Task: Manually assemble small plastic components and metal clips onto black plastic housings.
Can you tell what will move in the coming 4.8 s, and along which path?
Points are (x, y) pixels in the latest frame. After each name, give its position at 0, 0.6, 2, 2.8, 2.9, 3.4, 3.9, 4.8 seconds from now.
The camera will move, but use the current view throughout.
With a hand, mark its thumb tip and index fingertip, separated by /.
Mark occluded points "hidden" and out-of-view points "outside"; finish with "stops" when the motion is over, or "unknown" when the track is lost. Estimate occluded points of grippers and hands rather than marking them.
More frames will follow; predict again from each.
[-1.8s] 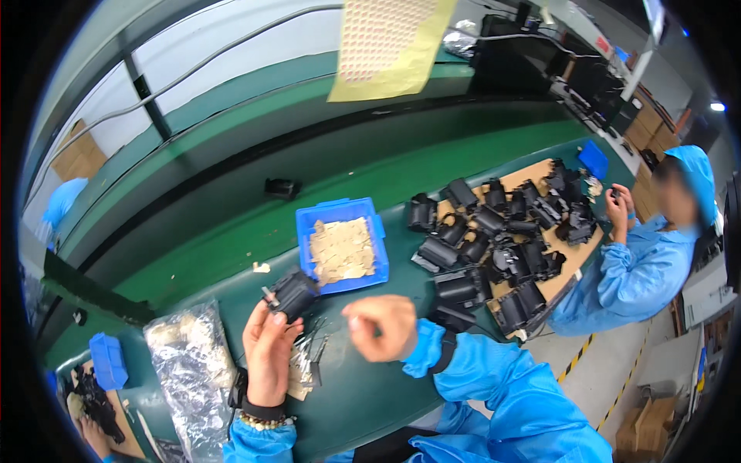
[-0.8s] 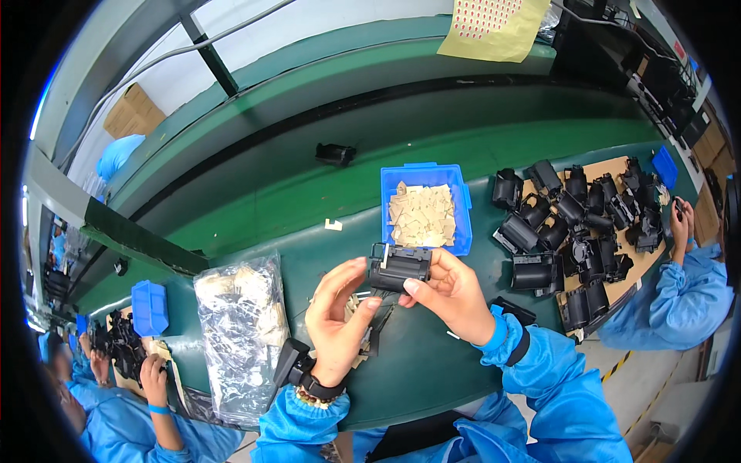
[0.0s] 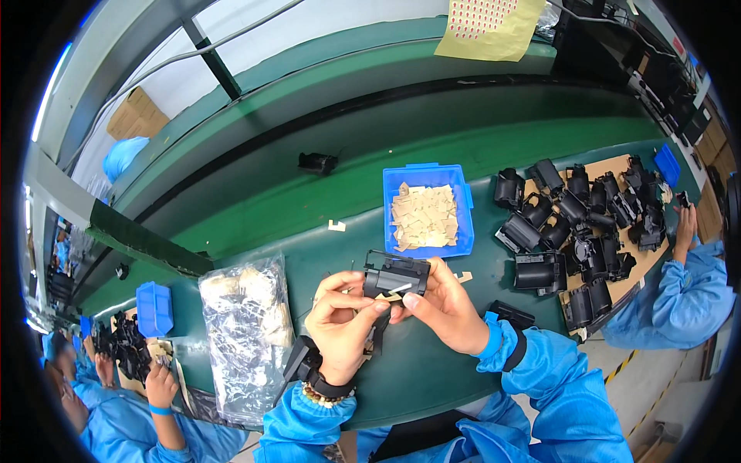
black plastic housing: (396, 277) (403, 278) (483, 235) (479, 242) (463, 256) (417, 279) (419, 287) (411, 284)
left hand: (382, 304)/(374, 299) (386, 305)/(368, 282) (421, 249)/(414, 243) (433, 269)/(425, 250) (419, 282)/(406, 272) (380, 288)/(372, 277) (391, 302)/(383, 255) (398, 296)/(386, 263)
right hand: (406, 299)/(399, 264) (404, 302)/(402, 271) (455, 258)/(459, 235) (457, 260)/(462, 235) (448, 272)/(449, 243) (420, 299)/(422, 262) (422, 303)/(424, 273) (405, 299)/(408, 266)

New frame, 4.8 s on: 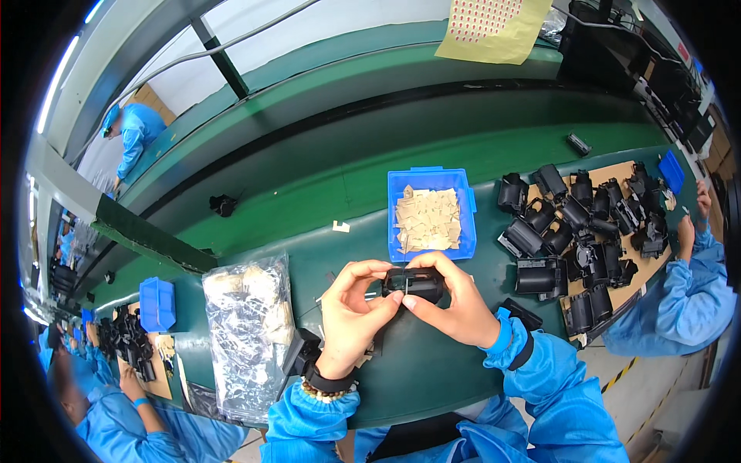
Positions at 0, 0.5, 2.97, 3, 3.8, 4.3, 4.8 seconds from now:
black plastic housing: (413, 285) (418, 288) (309, 189) stops
left hand: (400, 297)/(390, 264) (400, 301)/(390, 269) (338, 317)/(333, 314) (337, 316)/(333, 314) (392, 292)/(394, 288) (404, 311)/(400, 306) (397, 298)/(393, 292)
right hand: (407, 300)/(411, 268) (411, 306)/(409, 275) (417, 293)/(415, 288) (417, 293)/(414, 288) (425, 293)/(415, 270) (414, 307)/(408, 293) (407, 297)/(409, 291)

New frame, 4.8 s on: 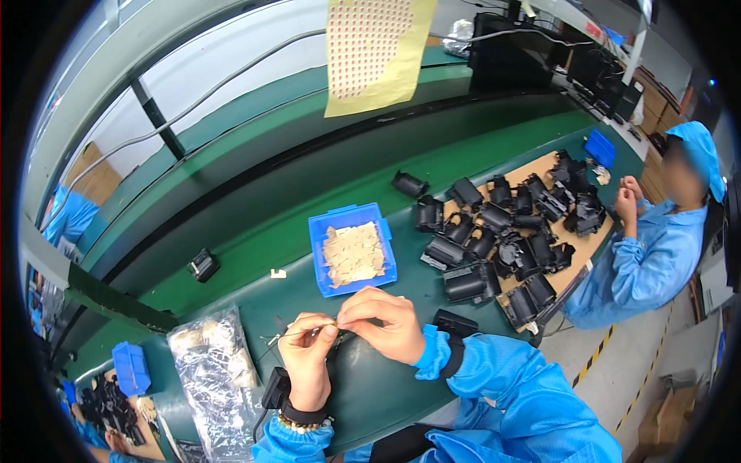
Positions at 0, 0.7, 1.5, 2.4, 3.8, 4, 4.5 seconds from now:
black plastic housing: (469, 284) (418, 281) (349, 275) (331, 291) (349, 299) stops
small flex cable with thin wire: (326, 328) (320, 312) (341, 325) (334, 324) (332, 317) stops
left hand: (337, 327)/(331, 323) (314, 308)/(313, 305) (337, 328)/(334, 324) (329, 325)/(313, 295) (345, 330)/(333, 304) stops
right hand: (344, 325)/(343, 319) (447, 295)/(446, 280) (366, 293)/(356, 280) (355, 316)/(366, 282) (355, 319)/(364, 314) stops

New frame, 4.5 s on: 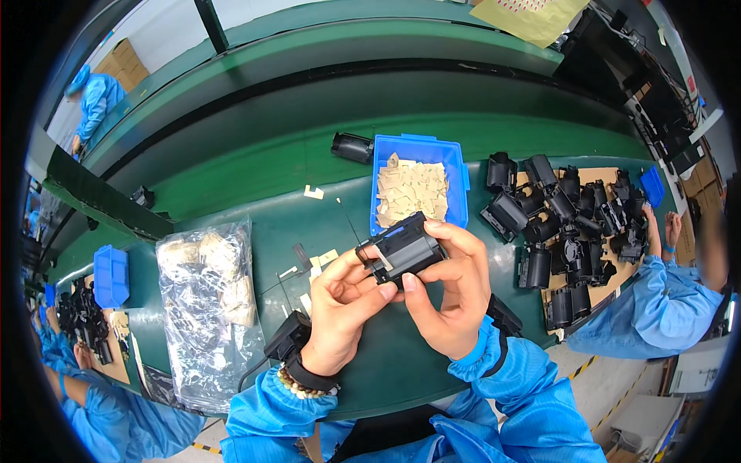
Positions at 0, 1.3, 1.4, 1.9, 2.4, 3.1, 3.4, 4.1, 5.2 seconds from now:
black plastic housing: (404, 249) (406, 250) (403, 249) (403, 243) (399, 239) (391, 250) (391, 249) (395, 247) (455, 222)
small flex cable with thin wire: (377, 265) (382, 265) (380, 264) (377, 254) (376, 229) (376, 240) (378, 259) (375, 256) (429, 216)
left hand: (389, 290)/(382, 245) (391, 286)/(385, 245) (391, 285)/(384, 245) (384, 273)/(379, 240) (373, 260)/(366, 221) (366, 266)/(351, 235) (365, 273)/(353, 258) (355, 260)/(348, 250) (402, 224)/(378, 202)
right hand: (406, 276)/(421, 273) (413, 269)/(421, 265) (412, 267)/(423, 259) (398, 263)/(425, 208) (410, 251)/(417, 200) (390, 290)/(395, 227) (388, 286)/(399, 224) (387, 285)/(403, 223) (414, 267)/(450, 203)

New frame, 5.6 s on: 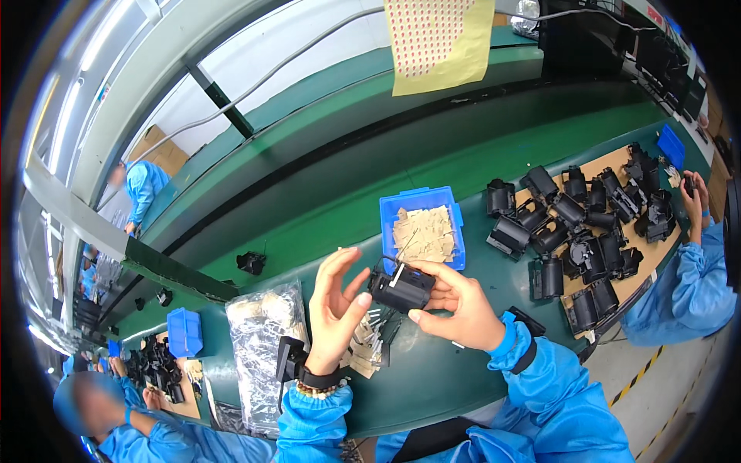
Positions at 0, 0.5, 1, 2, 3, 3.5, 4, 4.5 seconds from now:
black plastic housing: (402, 286) (366, 300) (371, 299) (390, 299) (236, 252) stops
small flex cable with thin wire: (396, 275) (386, 304) (383, 301) (404, 303) hidden hidden hidden hidden
left hand: (364, 291)/(347, 254) (375, 316)/(371, 286) (382, 308)/(376, 287) (395, 315)/(390, 293) (282, 219)/(270, 210) (391, 369)/(378, 348) (373, 353)/(368, 350) (362, 358)/(362, 352)
right hand: (414, 318)/(410, 263) (411, 333)/(398, 284) (407, 327)/(398, 286) (406, 317)/(397, 291) (429, 286)/(425, 274) (426, 299)/(422, 295) (418, 304)/(414, 300) (409, 315)/(404, 310)

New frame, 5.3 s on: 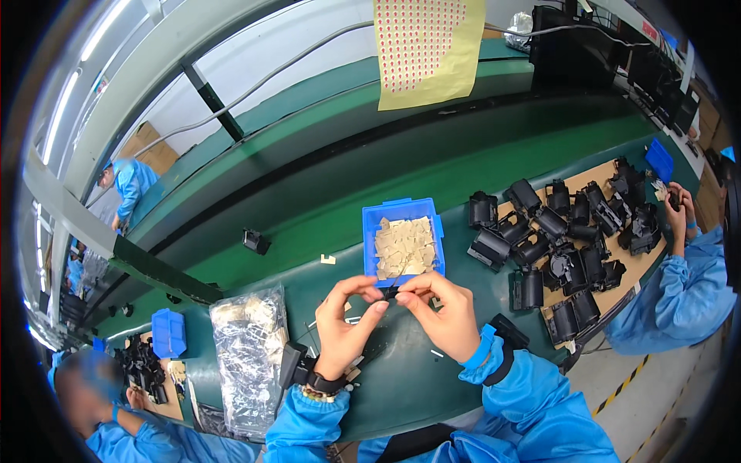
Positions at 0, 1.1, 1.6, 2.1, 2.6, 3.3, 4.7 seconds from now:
black plastic housing: (489, 249) (489, 249) (489, 249) (489, 249) (489, 249) (480, 253) (388, 295)
small flex cable with thin wire: (389, 293) (377, 325) (377, 325) (373, 329) (372, 301) (377, 304) (381, 322)
left hand: (381, 299)/(377, 287) (373, 324)/(374, 318) (373, 323)/(376, 317) (377, 322)/(376, 315) (368, 303)/(365, 299) (373, 306)/(371, 303) (374, 326)/(367, 318)
right hand: (403, 296)/(406, 291) (389, 322)/(383, 305) (389, 323)/(387, 310) (389, 323)/(388, 313) (416, 272)/(419, 256) (477, 265)/(486, 237) (394, 293)/(396, 286)

